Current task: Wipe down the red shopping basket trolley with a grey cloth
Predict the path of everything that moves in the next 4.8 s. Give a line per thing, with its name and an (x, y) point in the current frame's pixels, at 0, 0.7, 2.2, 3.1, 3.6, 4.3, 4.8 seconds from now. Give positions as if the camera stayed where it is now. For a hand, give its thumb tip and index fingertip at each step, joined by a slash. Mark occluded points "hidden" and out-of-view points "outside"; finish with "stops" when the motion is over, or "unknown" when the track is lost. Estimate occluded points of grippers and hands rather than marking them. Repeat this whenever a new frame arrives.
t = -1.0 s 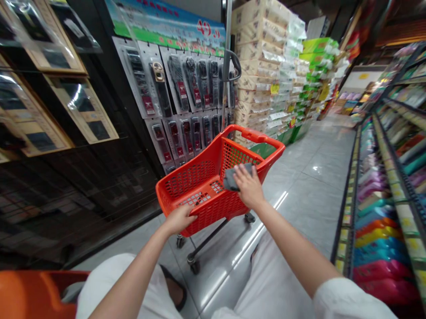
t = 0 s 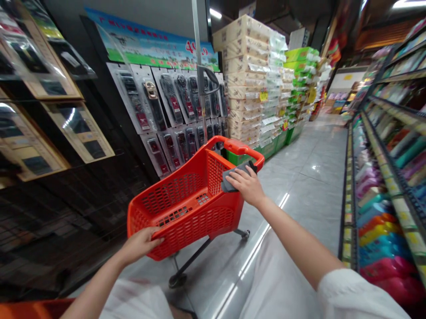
grey cloth: (236, 176) (243, 154) (248, 161) (233, 175) (224, 183) (235, 179) (237, 172)
left hand: (168, 239)/(164, 244) (221, 211)/(218, 216) (207, 199)/(207, 208) (200, 189)/(208, 205) (200, 190)/(206, 204) unknown
right hand: (236, 185)/(225, 180) (247, 157)/(241, 155) (242, 169)/(248, 156) (232, 186)/(226, 173) (228, 184)/(217, 181) (242, 187)/(236, 174) (232, 177)/(243, 166)

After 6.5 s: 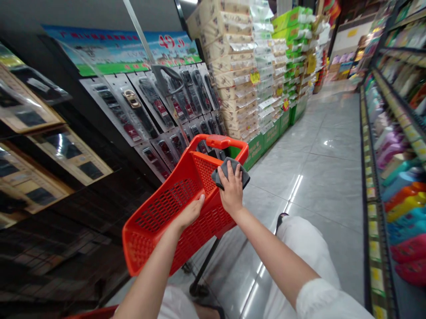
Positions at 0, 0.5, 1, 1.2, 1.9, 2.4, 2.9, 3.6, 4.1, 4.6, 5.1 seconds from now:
red shopping basket trolley: (186, 204) (184, 205) (184, 205) (185, 206) (187, 204) (187, 202) (189, 201) (195, 198) (196, 197) (199, 194) (198, 194)
grey cloth: (230, 174) (222, 185) (225, 183) (253, 167) (237, 185) (236, 184) (241, 205) (246, 210) (244, 214) (238, 217) (229, 226)
left hand: (208, 196)/(214, 204) (212, 186)/(209, 185) (212, 180)/(212, 187) (211, 190)/(210, 191) (212, 199)/(212, 204) (210, 197)/(209, 205) (209, 197)/(210, 204) (208, 194)/(199, 206) (211, 193)/(203, 204) (215, 190)/(211, 203) (215, 192)/(208, 201)
right hand: (221, 186)/(217, 169) (230, 172)/(225, 169) (229, 188)/(226, 176) (251, 167)/(251, 159) (233, 187)/(240, 176) (232, 188)/(239, 177) (237, 203)/(237, 197) (243, 209)/(244, 208) (241, 213)/(242, 212) (237, 213)/(238, 212) (229, 219)/(230, 218)

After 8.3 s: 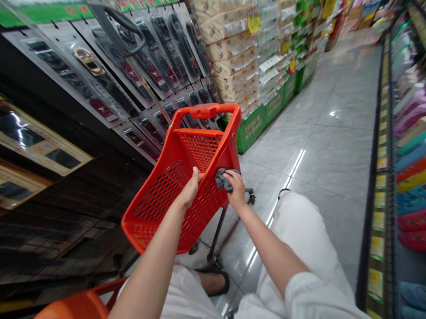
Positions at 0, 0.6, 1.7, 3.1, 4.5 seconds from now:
red shopping basket trolley: (187, 180) (183, 184) (178, 187) (178, 186) (181, 179)
grey cloth: (225, 180) (239, 164) (219, 169) (227, 154) (216, 177)
left hand: (197, 167)/(219, 177) (196, 167)/(219, 177) (182, 179)/(208, 191) (200, 204)/(207, 193) (190, 183)/(208, 186)
right hand: (224, 185)/(217, 178) (240, 166)/(240, 153) (216, 174)/(201, 171) (233, 158)/(224, 146) (221, 179)/(211, 173)

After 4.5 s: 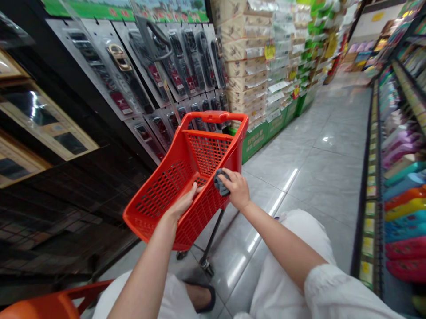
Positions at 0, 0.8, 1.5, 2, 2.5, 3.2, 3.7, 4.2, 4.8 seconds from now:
red shopping basket trolley: (190, 179) (189, 181) (190, 180) (190, 180) (190, 179) (191, 177) (197, 172) (199, 170) (199, 168)
grey cloth: (222, 182) (235, 161) (235, 177) (225, 182) (231, 167) (219, 180) (215, 190) (230, 174) (226, 179)
left hand: (200, 184)/(214, 190) (209, 201)/(214, 192) (207, 193)/(214, 190) (204, 186)/(214, 189) (203, 186)/(213, 191) (208, 179)/(217, 182) (205, 170)/(219, 175) (218, 177)/(222, 176) (219, 177)/(223, 177)
right hand: (227, 184)/(218, 177) (242, 169)/(235, 155) (240, 179)/(231, 172) (229, 183)/(220, 178) (233, 173)/(227, 163) (224, 183)/(209, 170) (220, 196)/(209, 182) (227, 181)/(232, 168) (226, 190)/(228, 174)

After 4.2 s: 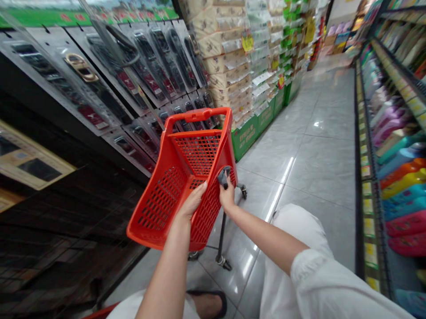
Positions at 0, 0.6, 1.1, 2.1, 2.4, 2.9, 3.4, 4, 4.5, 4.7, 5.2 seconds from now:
red shopping basket trolley: (188, 179) (188, 177) (188, 177) (188, 176) (189, 175) (189, 176) (189, 175) (190, 175) (191, 180) (193, 180) (199, 176)
grey cloth: (224, 176) (220, 183) (225, 181) (225, 178) (224, 177) (224, 181) (233, 192) (220, 191) (225, 201) (226, 201) (231, 199)
left hand: (208, 184)/(214, 181) (209, 184)/(215, 182) (209, 183)/(214, 180) (209, 182)/(214, 178) (210, 180)/(216, 176) (210, 181)/(215, 177) (211, 181)/(216, 177) (204, 192)/(212, 194) (208, 199)/(216, 199) (215, 194)/(223, 195) (224, 186)/(232, 188)
right hand: (221, 184)/(224, 170) (221, 194)/(221, 177) (225, 190)/(224, 175) unknown

